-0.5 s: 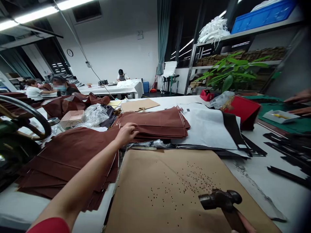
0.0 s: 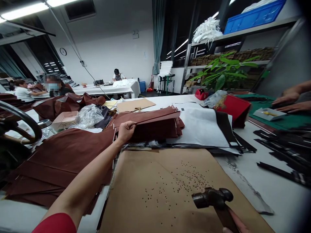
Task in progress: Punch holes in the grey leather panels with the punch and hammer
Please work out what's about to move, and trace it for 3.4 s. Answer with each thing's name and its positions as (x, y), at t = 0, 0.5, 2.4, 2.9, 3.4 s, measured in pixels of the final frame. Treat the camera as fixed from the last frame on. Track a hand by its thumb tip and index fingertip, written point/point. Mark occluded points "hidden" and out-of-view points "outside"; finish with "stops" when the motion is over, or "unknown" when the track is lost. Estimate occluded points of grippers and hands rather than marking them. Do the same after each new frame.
ball-peen hammer: hidden (224, 214) hidden hidden (216, 214)
thin metal hole punch: hidden (140, 186) hidden hidden (156, 225)
brown leather panel: (147, 118) (158, 188) (84, 168) (56, 166) (56, 166)
brown leather panel: hidden (145, 122) (145, 122) (146, 122) (146, 174)
left hand: (136, 127)/(136, 131) (148, 199)/(153, 203) (66, 129)/(54, 135) (138, 130)/(138, 133) (150, 210)/(150, 216)

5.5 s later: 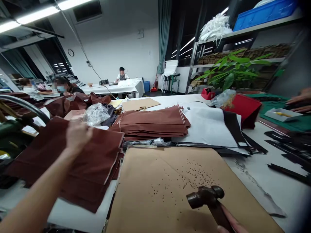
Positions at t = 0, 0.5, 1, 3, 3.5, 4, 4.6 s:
ball-peen hammer: hidden hidden (218, 209) hidden hidden hidden (220, 217)
thin metal hole punch: hidden hidden (154, 198) hidden hidden (146, 205) (150, 172)
brown leather panel: (153, 120) (155, 118) (158, 158) hidden (70, 158) stops
brown leather panel: hidden hidden (153, 119) (153, 119) (154, 119) (162, 160) (70, 157)
left hand: (96, 125)/(89, 130) (143, 127)/(140, 129) (150, 189)/(153, 196) unknown

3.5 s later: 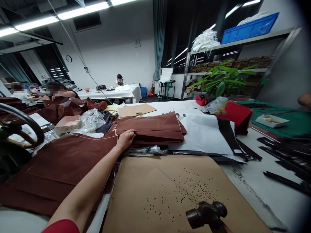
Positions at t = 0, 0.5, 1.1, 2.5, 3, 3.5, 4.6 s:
ball-peen hammer: hidden hidden outside hidden hidden (214, 228) (208, 226)
thin metal hole punch: hidden (141, 225) (146, 185) hidden hidden (133, 201) (153, 191)
brown leather panel: (150, 127) (158, 172) (59, 169) stops
brown leather panel: hidden (149, 127) (149, 127) (149, 127) (151, 126) (154, 158) (161, 191)
left hand: (137, 135)/(135, 137) (138, 208)/(141, 213) (155, 190)/(157, 199) (105, 136)/(101, 140) (139, 134)/(137, 135) (133, 190)/(134, 196) (160, 198)/(161, 206)

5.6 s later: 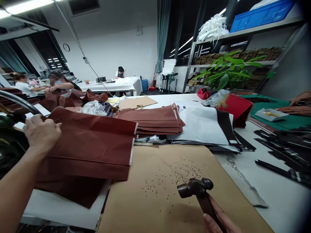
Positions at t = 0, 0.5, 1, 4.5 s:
brown leather panel: (87, 146) (65, 155) (65, 155) hidden
brown leather panel: (151, 118) (150, 118) (149, 148) (57, 164)
brown leather panel: hidden hidden (146, 116) (146, 171)
left hand: (72, 121)/(62, 129) (142, 125)/(139, 127) (146, 171)/(148, 174) (154, 197)/(154, 204)

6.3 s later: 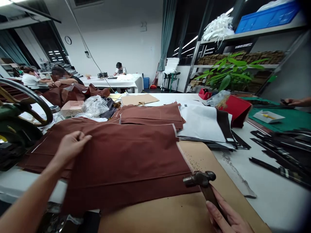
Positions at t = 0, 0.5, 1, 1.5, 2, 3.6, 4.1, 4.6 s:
ball-peen hammer: (205, 186) (205, 188) (206, 191) (206, 192) (206, 190) hidden hidden (214, 196)
thin metal hole punch: hidden hidden (153, 169) (149, 156) (150, 155) hidden hidden hidden
brown leather panel: (126, 165) (72, 146) (72, 146) (72, 146) (72, 146) hidden hidden hidden
brown leather panel: (151, 115) (151, 115) (156, 142) (78, 143) stops
brown leather panel: hidden hidden (150, 114) (150, 114) (150, 114) (150, 114) (151, 113) (158, 152)
left hand: (92, 135)/(80, 142) (145, 126)/(140, 128) (151, 167)/(148, 172) (158, 159)/(158, 163) (157, 159)/(158, 163) (140, 130)/(137, 132) (143, 119)/(141, 119) (155, 176)/(153, 178)

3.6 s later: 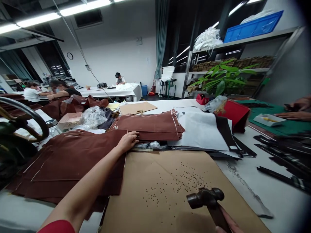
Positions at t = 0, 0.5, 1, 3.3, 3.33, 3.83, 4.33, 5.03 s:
brown leather panel: (148, 124) (148, 124) (152, 170) (64, 169) stops
brown leather panel: hidden hidden (147, 124) (147, 124) (147, 124) (148, 124) (151, 155) (148, 175)
left hand: (138, 141)/(135, 143) (141, 129)/(139, 129) (154, 199)/(152, 200) (134, 140)/(132, 141) (137, 140)/(135, 142) (139, 136)/(138, 137) (152, 186)/(151, 191) (147, 177)/(149, 182)

